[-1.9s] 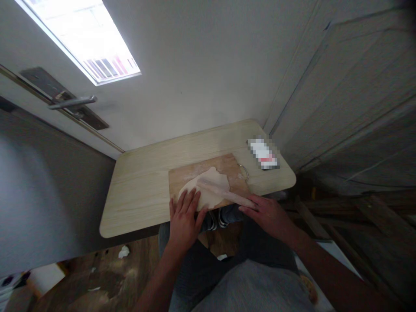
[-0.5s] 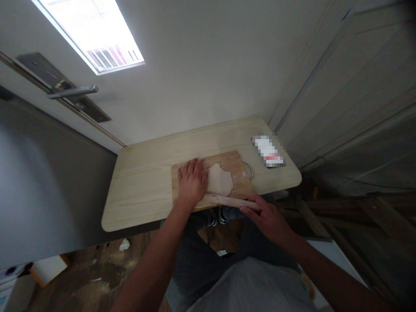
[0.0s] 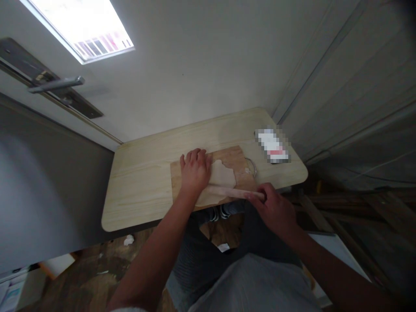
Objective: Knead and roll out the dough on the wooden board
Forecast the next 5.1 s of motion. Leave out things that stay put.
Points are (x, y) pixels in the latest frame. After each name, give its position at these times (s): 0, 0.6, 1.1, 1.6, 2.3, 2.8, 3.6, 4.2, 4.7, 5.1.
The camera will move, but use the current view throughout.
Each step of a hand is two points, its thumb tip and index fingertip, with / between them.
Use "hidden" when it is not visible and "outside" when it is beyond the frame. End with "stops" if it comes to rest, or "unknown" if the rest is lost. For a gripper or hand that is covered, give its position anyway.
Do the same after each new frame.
wooden rolling pin: (233, 192) (231, 185) (221, 187) (220, 183) (219, 176) (220, 177) (214, 179) (211, 175) (208, 168) (206, 166)
left hand: (210, 158)/(208, 152) (204, 174)/(203, 171) (196, 194)/(196, 185) (193, 188)/(195, 184) (200, 183)/(200, 178) (200, 188)/(200, 182) (199, 176)/(196, 164) (199, 171)/(197, 160) (198, 167)/(195, 159) (196, 164)/(195, 159)
right hand: (248, 194)/(257, 194) (248, 184)/(256, 183) (203, 173)/(211, 164) (194, 170)/(201, 161) (194, 157)/(202, 153) (200, 162)/(208, 158) (215, 165)/(213, 152) (210, 161)/(209, 150) (207, 156)/(211, 154) (209, 155)/(214, 153)

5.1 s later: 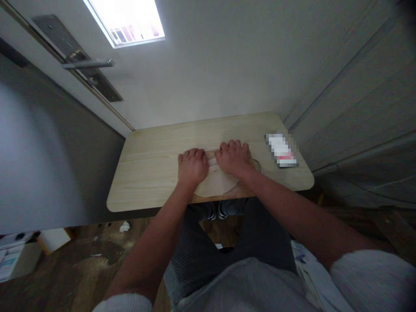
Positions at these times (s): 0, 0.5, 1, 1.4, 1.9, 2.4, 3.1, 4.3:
wooden rolling pin: (215, 161) (216, 157) (214, 156) stops
left hand: (206, 157)/(204, 154) (206, 154)/(208, 152) (205, 152)/(205, 153) (203, 149)/(202, 152) (201, 145)/(200, 148) (203, 143)/(202, 145) (203, 141)/(203, 143) (204, 147)/(203, 147)
right hand: (219, 151)/(224, 150) (219, 150)/(226, 149) (217, 149)/(225, 147) (216, 147)/(224, 147) (215, 144)/(223, 146) (214, 141)/(223, 144) (215, 139)/(223, 142) (217, 143)/(223, 141)

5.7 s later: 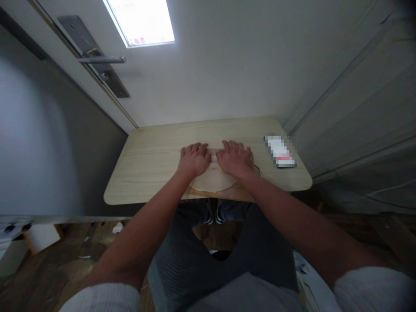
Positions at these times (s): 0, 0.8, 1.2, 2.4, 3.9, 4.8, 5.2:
wooden rolling pin: (216, 159) (217, 161) (217, 163) (219, 172) (223, 187) (225, 190) (225, 192)
left hand: (209, 154)/(208, 145) (211, 160)/(209, 150) (211, 162)/(210, 151) (213, 168)/(211, 157) (215, 190)/(216, 177) (215, 201)/(217, 184) (216, 204)/(217, 188)
right hand: (220, 152)/(224, 142) (221, 157)/(226, 146) (221, 160)/(228, 147) (222, 167)/(229, 154) (222, 195)/(234, 174) (225, 209)/(236, 186) (226, 212)/(236, 189)

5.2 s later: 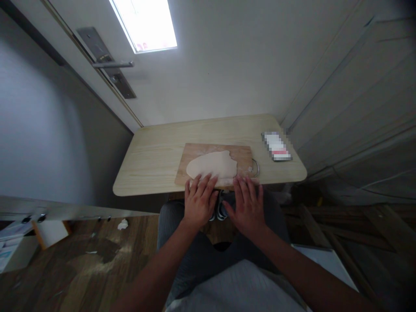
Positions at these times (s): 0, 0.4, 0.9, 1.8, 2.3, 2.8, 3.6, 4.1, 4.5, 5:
wooden rolling pin: (224, 182) (223, 177) (221, 165) (218, 150) (217, 148) (217, 146) (217, 146) (217, 147) (218, 148) (218, 151)
left hand: (216, 193)/(217, 178) (216, 180)/(215, 166) (215, 160)/(212, 150) (214, 145)/(209, 146) (212, 140)/(208, 145) (211, 135)/(206, 143) (211, 138)/(207, 139) (211, 141)/(208, 142) (212, 144)/(209, 142) (213, 147)/(211, 141)
right hand: (226, 200)/(234, 179) (227, 186)/(232, 169) (226, 161)/(228, 150) (222, 146)/(224, 138) (222, 141)/(223, 137) (222, 137)/(224, 136) (220, 138)/(223, 132) (221, 139)/(224, 134) (221, 142)/(225, 137) (222, 146)/(226, 140)

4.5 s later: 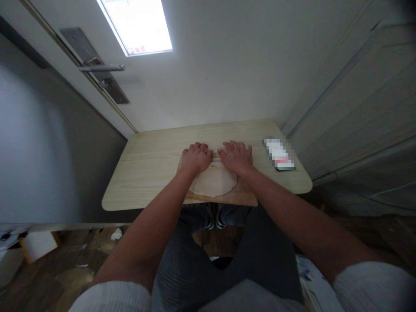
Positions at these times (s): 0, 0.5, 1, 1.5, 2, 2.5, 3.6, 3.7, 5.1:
wooden rolling pin: (217, 157) (218, 161) (219, 163) (220, 169) (221, 178) (223, 186) (220, 176) (220, 171) (215, 153)
left hand: (211, 152)/(208, 150) (213, 156)/(209, 150) (213, 162)/(210, 154) (212, 166)/(210, 157) (215, 174)/(213, 165) (215, 188)/(213, 174) (214, 173)/(211, 163) (213, 167)/(210, 159) (209, 139)/(204, 144)
right hand: (220, 150)/(224, 144) (222, 156)/(226, 148) (224, 161)/(228, 153) (224, 167)/(229, 158) (224, 177)/(232, 162) (225, 194)/(235, 175) (222, 175)/(229, 161) (222, 169)/(228, 156) (215, 141)/(219, 139)

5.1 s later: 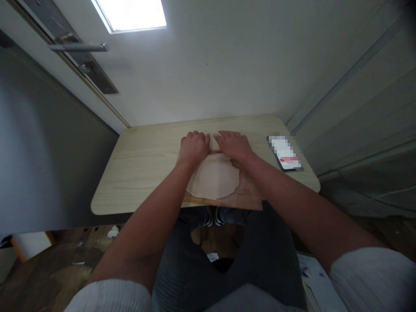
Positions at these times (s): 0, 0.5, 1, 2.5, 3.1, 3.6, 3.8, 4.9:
wooden rolling pin: (216, 151) (215, 150) (217, 152) (219, 158) (222, 184) (219, 187) (223, 179) (235, 164)
left hand: (209, 136)/(204, 141) (210, 133)/(204, 139) (212, 139)/(205, 143) (214, 156)/(209, 151) (215, 187)/(212, 172) (200, 191)/(201, 179) (189, 181)/(181, 165) (203, 170)/(203, 171)

